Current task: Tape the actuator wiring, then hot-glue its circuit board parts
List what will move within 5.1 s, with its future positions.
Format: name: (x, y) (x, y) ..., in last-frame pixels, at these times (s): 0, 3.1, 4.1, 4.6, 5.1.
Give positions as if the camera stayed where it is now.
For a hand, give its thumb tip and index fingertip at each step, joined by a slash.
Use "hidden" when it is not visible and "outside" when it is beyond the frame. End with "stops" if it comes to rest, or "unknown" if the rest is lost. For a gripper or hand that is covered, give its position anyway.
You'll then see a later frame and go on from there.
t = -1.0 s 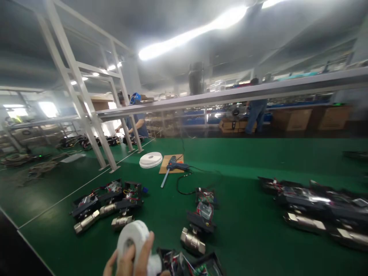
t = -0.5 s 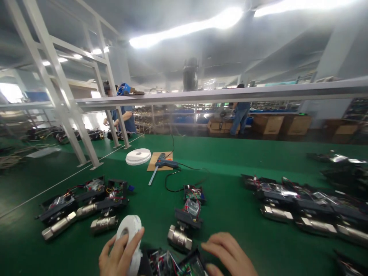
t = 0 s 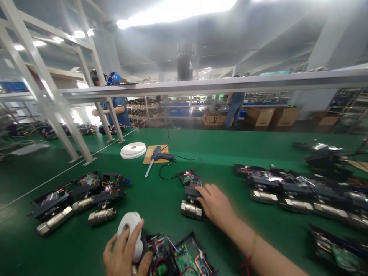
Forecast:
white tape roll: (131, 234) (94, 238) (58, 265) (79, 258) (97, 252)
black valve actuator with circuit board: (108, 197) (137, 226) (128, 223) (129, 223) (126, 222)
left hand: (141, 249)/(140, 224) (135, 246)/(107, 222) (81, 264)/(70, 241) unknown
right hand: (201, 197)/(197, 189) (162, 214)/(145, 191) (166, 229)/(153, 230) (161, 250)/(155, 243) (164, 235)/(152, 241)

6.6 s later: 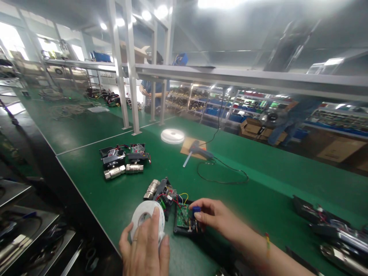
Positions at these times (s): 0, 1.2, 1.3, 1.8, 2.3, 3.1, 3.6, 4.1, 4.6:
white tape roll: (148, 222) (169, 204) (169, 204) (173, 202) (174, 203) (156, 202) (158, 207) stops
black valve actuator with circuit board: (173, 205) (183, 207) (184, 207) (168, 188) (168, 188) (168, 188) (168, 188) (177, 198) (175, 195)
left hand: (158, 233)/(156, 213) (170, 217)/(178, 194) (169, 217)/(180, 193) (171, 218)/(184, 193) (174, 219)/(185, 193) (170, 217)/(160, 199) (184, 224)/(170, 201) stops
right hand: (193, 216)/(190, 212) (195, 218)/(189, 214) (194, 220)/(192, 217) (195, 223)/(194, 220) (194, 222)/(192, 221) (196, 208)/(197, 207) (195, 217)/(190, 218) (190, 226)/(185, 226) (189, 228)/(189, 226)

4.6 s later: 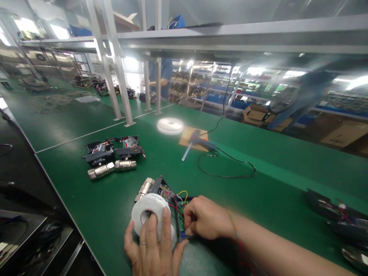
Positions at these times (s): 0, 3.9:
white tape roll: (151, 215) (112, 194)
left hand: (182, 231)/(165, 213) (149, 210)/(118, 185)
right hand: (189, 236)/(189, 235) (176, 182)/(171, 170)

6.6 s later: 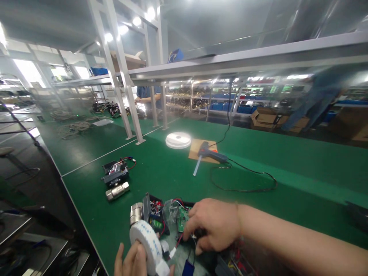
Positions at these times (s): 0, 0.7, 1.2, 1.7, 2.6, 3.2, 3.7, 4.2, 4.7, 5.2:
white tape roll: hidden hidden (164, 221) (173, 208) (176, 202) (180, 200) (184, 200) (164, 222) (153, 197) (151, 182)
black valve actuator with circuit board: (164, 217) (164, 218) (176, 213) stops
right hand: (198, 255)/(184, 241) (185, 265)/(182, 258) (200, 217)/(200, 217) (200, 216)/(199, 215) (200, 214)/(199, 213) (198, 216)/(199, 214) (201, 207)/(205, 208) (205, 200)/(209, 200) (204, 208)/(203, 206) (198, 226)/(194, 225)

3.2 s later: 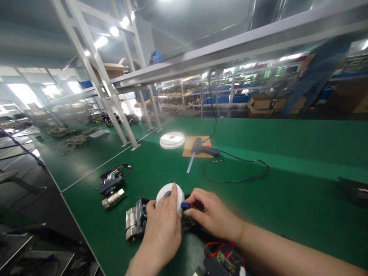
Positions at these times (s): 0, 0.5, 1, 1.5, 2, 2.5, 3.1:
white tape roll: (170, 200) (172, 199) (151, 223) (140, 201) (140, 186) stops
left hand: (173, 212)/(174, 186) (179, 207)/(168, 187) (178, 232)/(169, 218) (160, 208)/(163, 189) (155, 197)/(158, 177) (154, 194)/(157, 177) (153, 194)/(156, 177)
right hand: (187, 212)/(188, 211) (190, 204)/(194, 204) (193, 196)/(199, 196) (191, 204)/(192, 203) (190, 222)/(186, 222) (187, 228)/(185, 230) (188, 223)/(185, 222)

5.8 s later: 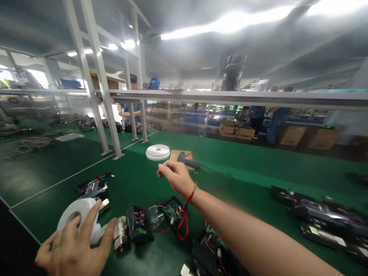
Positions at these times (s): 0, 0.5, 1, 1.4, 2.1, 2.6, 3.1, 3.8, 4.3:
white tape roll: (78, 221) (55, 235) (39, 241) (56, 221) (72, 231) (87, 213) (112, 225) (126, 220) (107, 182)
black valve actuator with circuit board: (148, 222) (138, 224) (160, 214) stops
black valve actuator with circuit board: (94, 191) (94, 191) (94, 191) (91, 196) (115, 218) (123, 211) (123, 206) stops
left hand: (111, 221)/(94, 205) (86, 230)/(71, 215) (73, 229)/(58, 219) (82, 211)/(64, 203) (95, 228)/(84, 214) (112, 211)/(102, 199) (129, 229)/(134, 214) (146, 224)/(142, 225) (120, 188)/(119, 188)
right hand: (159, 165)/(157, 175) (127, 244)/(125, 212) (144, 232)/(146, 225) (98, 199)/(96, 190) (124, 183)/(127, 182) (157, 198)/(149, 203) (159, 210)/(152, 214) (147, 197)/(153, 199) (143, 198)/(151, 201)

